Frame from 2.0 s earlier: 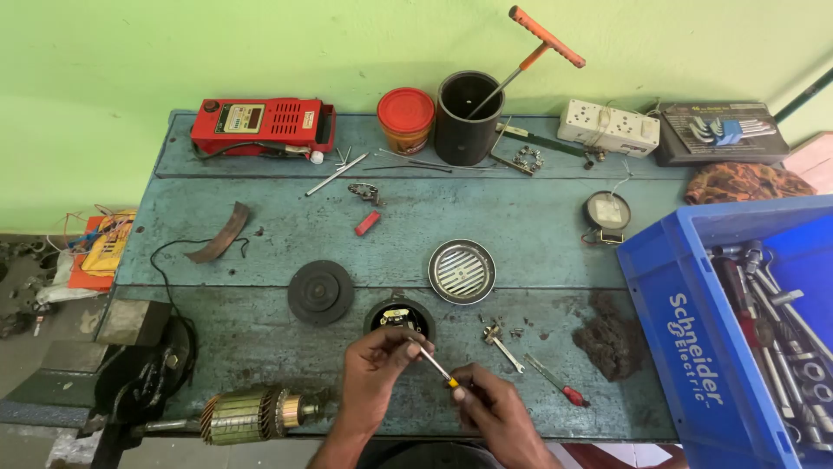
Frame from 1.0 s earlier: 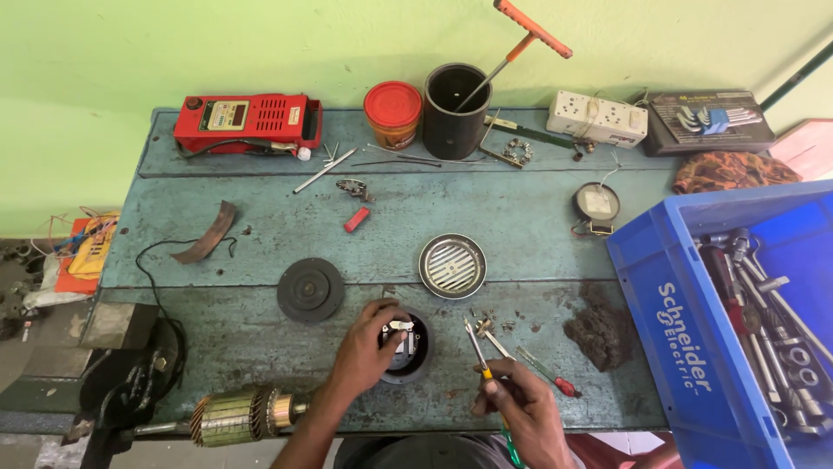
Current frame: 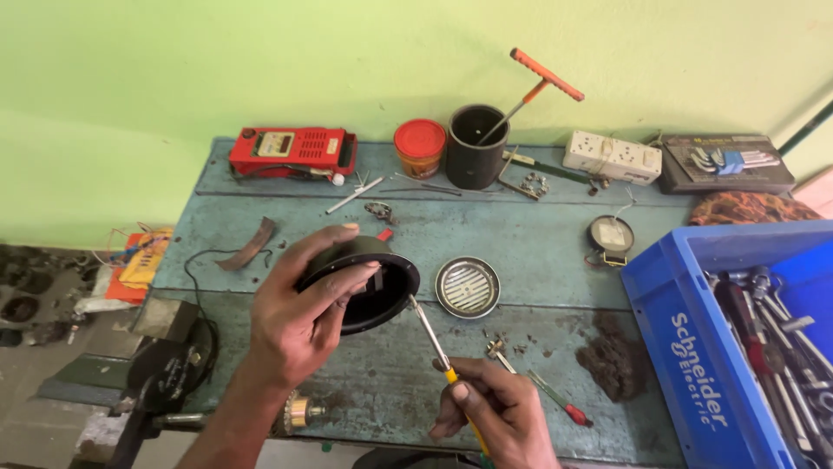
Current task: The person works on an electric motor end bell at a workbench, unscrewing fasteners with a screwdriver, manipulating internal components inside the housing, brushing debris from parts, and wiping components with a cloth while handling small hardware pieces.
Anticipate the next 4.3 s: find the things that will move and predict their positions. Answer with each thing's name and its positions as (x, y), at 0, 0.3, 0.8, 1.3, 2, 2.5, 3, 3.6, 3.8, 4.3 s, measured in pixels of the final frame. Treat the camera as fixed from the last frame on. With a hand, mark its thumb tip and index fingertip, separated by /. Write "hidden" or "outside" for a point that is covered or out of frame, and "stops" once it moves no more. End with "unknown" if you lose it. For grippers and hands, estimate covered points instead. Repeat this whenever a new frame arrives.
black round housing (end bell): (361, 285) (328, 272) (275, 251) (268, 249) (269, 254) (318, 300) (434, 391) (508, 437) (518, 434) (549, 426)
green-handled screwdriver with yellow shaft: (469, 414) (453, 428) (423, 440) (403, 439) (397, 441) (406, 375) hidden hidden hidden hidden
left hand: (345, 279)/(368, 259) (337, 270)/(348, 273) (270, 248)/(263, 252) (259, 251)/(259, 267) (263, 245)/(273, 264) (332, 330)/(287, 315) (449, 436)/(455, 436) outside outside (511, 348)/(510, 325)
right hand: (460, 387)/(444, 366) (444, 387)/(414, 367) (416, 383)/(366, 374) (394, 376)/(333, 361) (395, 365)/(329, 345) (392, 367)/(379, 322) (489, 401)/(460, 408) (550, 459)/(530, 449) (557, 456)/(534, 448) (590, 457)/(561, 458)

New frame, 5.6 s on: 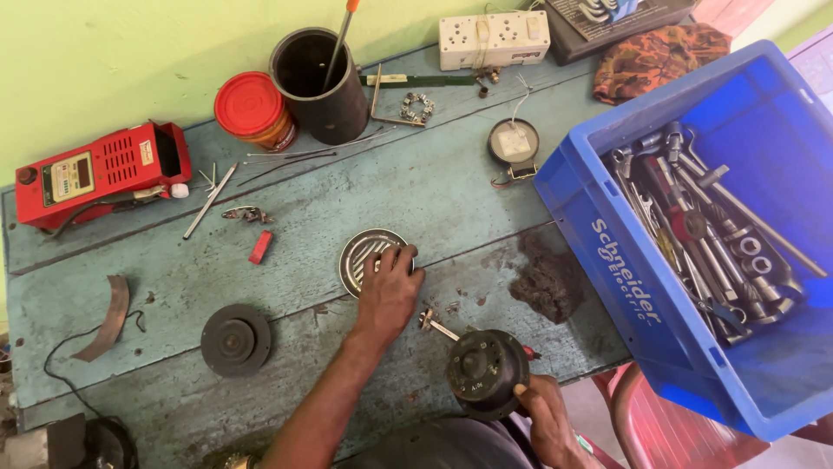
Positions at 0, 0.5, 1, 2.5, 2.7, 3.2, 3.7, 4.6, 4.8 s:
black round housing (end bell): (488, 374) (455, 375) (400, 398) (394, 425) (394, 423) (390, 421) (384, 418) (374, 425) (371, 432)
green-handled screwdriver with yellow shaft: hidden (518, 405) (473, 405) (464, 427) (464, 425) (464, 422) (457, 421) (447, 421) (447, 422)
left hand: (406, 280)/(419, 272) (430, 384)/(429, 373) (376, 418)/(371, 408) (374, 452)/(372, 437) (375, 447)/(371, 432) (373, 451)/(366, 436) (375, 447)/(362, 428) (360, 456)/(353, 444) (355, 464)/(356, 441)
right hand: (529, 391)/(520, 382) (497, 397)/(493, 384) (449, 405)/(447, 393) (440, 432)/(435, 419) (441, 429)/(435, 417) (437, 422)/(430, 408) (429, 427)/(425, 415) stops

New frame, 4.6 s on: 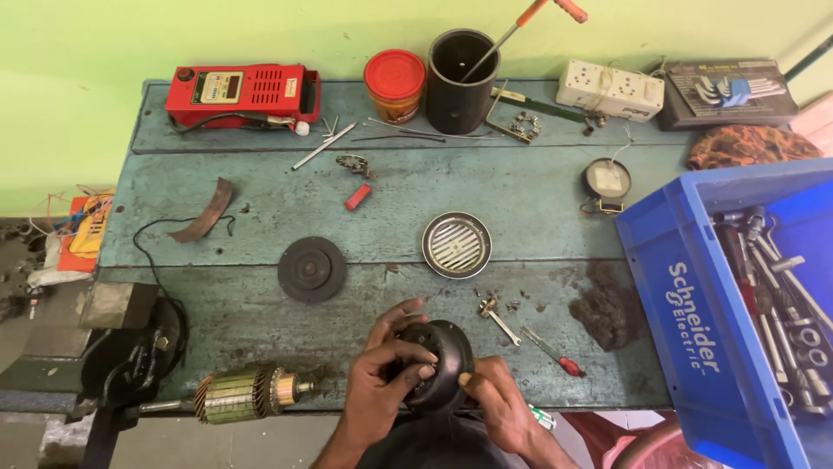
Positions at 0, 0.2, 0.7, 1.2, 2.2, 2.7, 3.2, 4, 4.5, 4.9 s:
black round housing (end bell): (433, 365) (429, 370) (397, 339) (371, 333) (376, 338) (405, 357) (410, 363) (411, 355) stops
green-handled screwdriver with yellow shaft: (489, 391) (488, 392) (463, 393) (514, 368) (520, 371) (480, 350) (431, 345) (437, 325) stops
left hand: (433, 374)/(429, 361) (431, 376)/(435, 358) (389, 319)/(396, 317) (342, 316)/(360, 303) (352, 330)/(366, 320) (377, 343)/(399, 334) (378, 342)/(401, 333) (385, 336)/(407, 327) stops
right hand: (466, 392)/(466, 380) (468, 397)/(464, 380) (430, 344)/(416, 353) (530, 292)/(517, 276) (523, 400)/(503, 359) (476, 346)/(470, 339) (420, 348)/(418, 339) (425, 328)/(424, 318) (424, 325)/(422, 316) (423, 326)/(418, 315)

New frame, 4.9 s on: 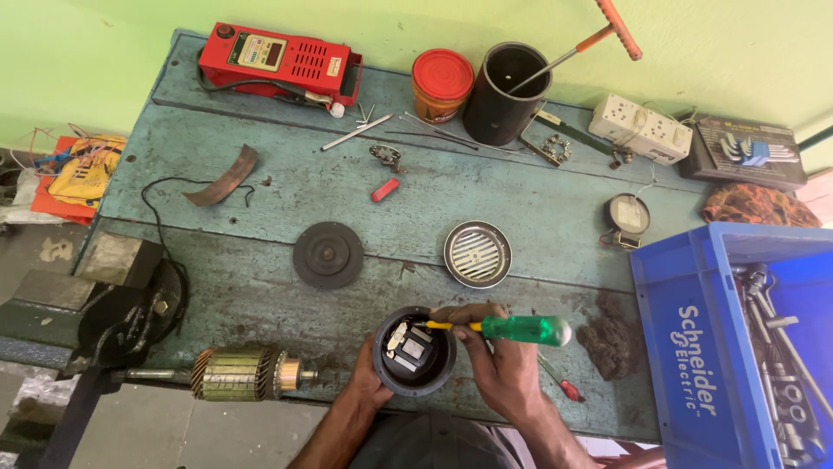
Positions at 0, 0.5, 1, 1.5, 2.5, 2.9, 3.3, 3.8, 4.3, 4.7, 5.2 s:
black round housing (end bell): (414, 350) (413, 350) (419, 348) (428, 357) (466, 366) (498, 371) (520, 382) (533, 391) stops
green-handled screwdriver with yellow shaft: (471, 327) (444, 327) (459, 327) (517, 388) (576, 399) (562, 382) (565, 400) (583, 410) (587, 410) (585, 409) (584, 393)
small silver wrench: (513, 338) (513, 338) (513, 338) (513, 338) (513, 338) (513, 338) (511, 332) (508, 325) (506, 319) (500, 319) (470, 340)
left hand: (387, 328)/(412, 323) (385, 330)/(409, 325) (396, 326)/(417, 320) (407, 324)/(424, 321) (455, 332)/(465, 329) (492, 338)/(496, 342) (511, 348)/(518, 339) (504, 342)/(520, 336) (517, 350)/(507, 331) (479, 338)/(490, 312) (458, 335)/(456, 333)
right hand: (460, 327)/(458, 316) (433, 337)/(427, 318) (445, 338)/(439, 316) (485, 382)/(486, 368) (547, 386)/(551, 370) (559, 381)/(546, 382) (533, 393)/(538, 407) (551, 399)/(557, 411) (555, 400)/(561, 411) (554, 401)/(562, 414) (553, 394)/(564, 403)

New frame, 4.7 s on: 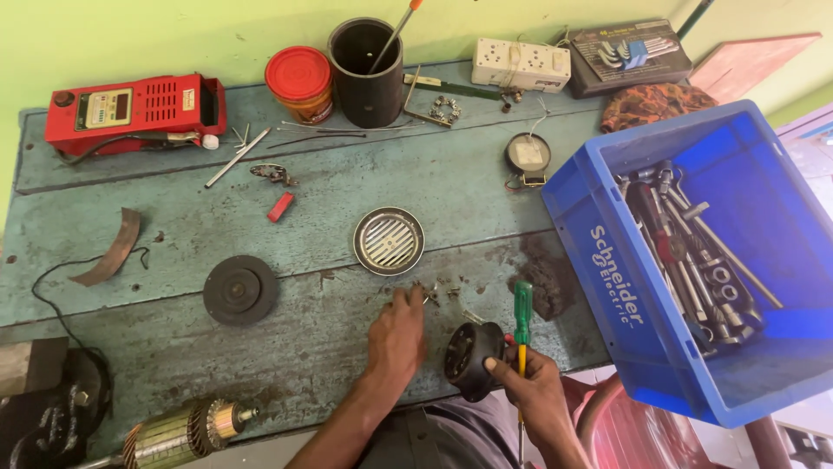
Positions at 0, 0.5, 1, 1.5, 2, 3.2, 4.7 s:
black round housing (end bell): (474, 360) (471, 357) (446, 359) (381, 375) (351, 381) (329, 378) (359, 370)
green-handled screwdriver with yellow shaft: (522, 362) (516, 347) (485, 338) (417, 360) (382, 381) (363, 390) (386, 374)
small silver wrench: (426, 300) (398, 329) (381, 382) (348, 397) (311, 399) (301, 377) (341, 349)
left hand: (411, 323)/(415, 296) (386, 329)/(385, 326) (388, 385)/(378, 390) (345, 403)/(329, 380) (314, 391)/(295, 363) (303, 378)/(305, 353) (336, 356)/(343, 344)
right hand: (491, 363)/(502, 373) (488, 358)/(500, 363) (461, 360)/(473, 359) (390, 377)/(407, 380) (351, 395)/(372, 394) (328, 389)/(348, 400) (370, 383)/(371, 385)

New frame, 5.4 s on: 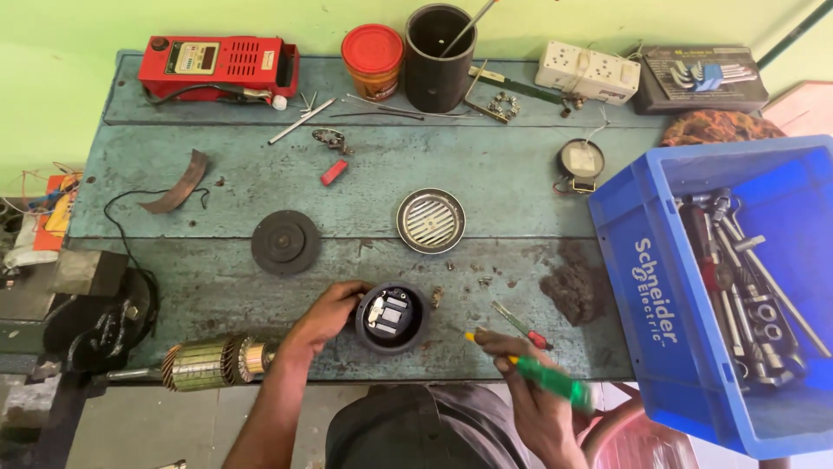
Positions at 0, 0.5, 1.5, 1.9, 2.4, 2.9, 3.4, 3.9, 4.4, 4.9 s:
green-handled screwdriver with yellow shaft: (505, 357) (432, 313) (420, 310) (419, 307) (428, 293) (434, 297) (436, 289) (433, 289) stops
right hand: (501, 360)/(488, 348) (420, 316)/(411, 307) (420, 313)/(403, 299) (416, 311)/(403, 297) (422, 300)/(409, 287) (428, 303)/(414, 293) (423, 295)/(425, 279) (419, 296)/(413, 265) (405, 303)/(410, 277) (418, 304)/(425, 292)

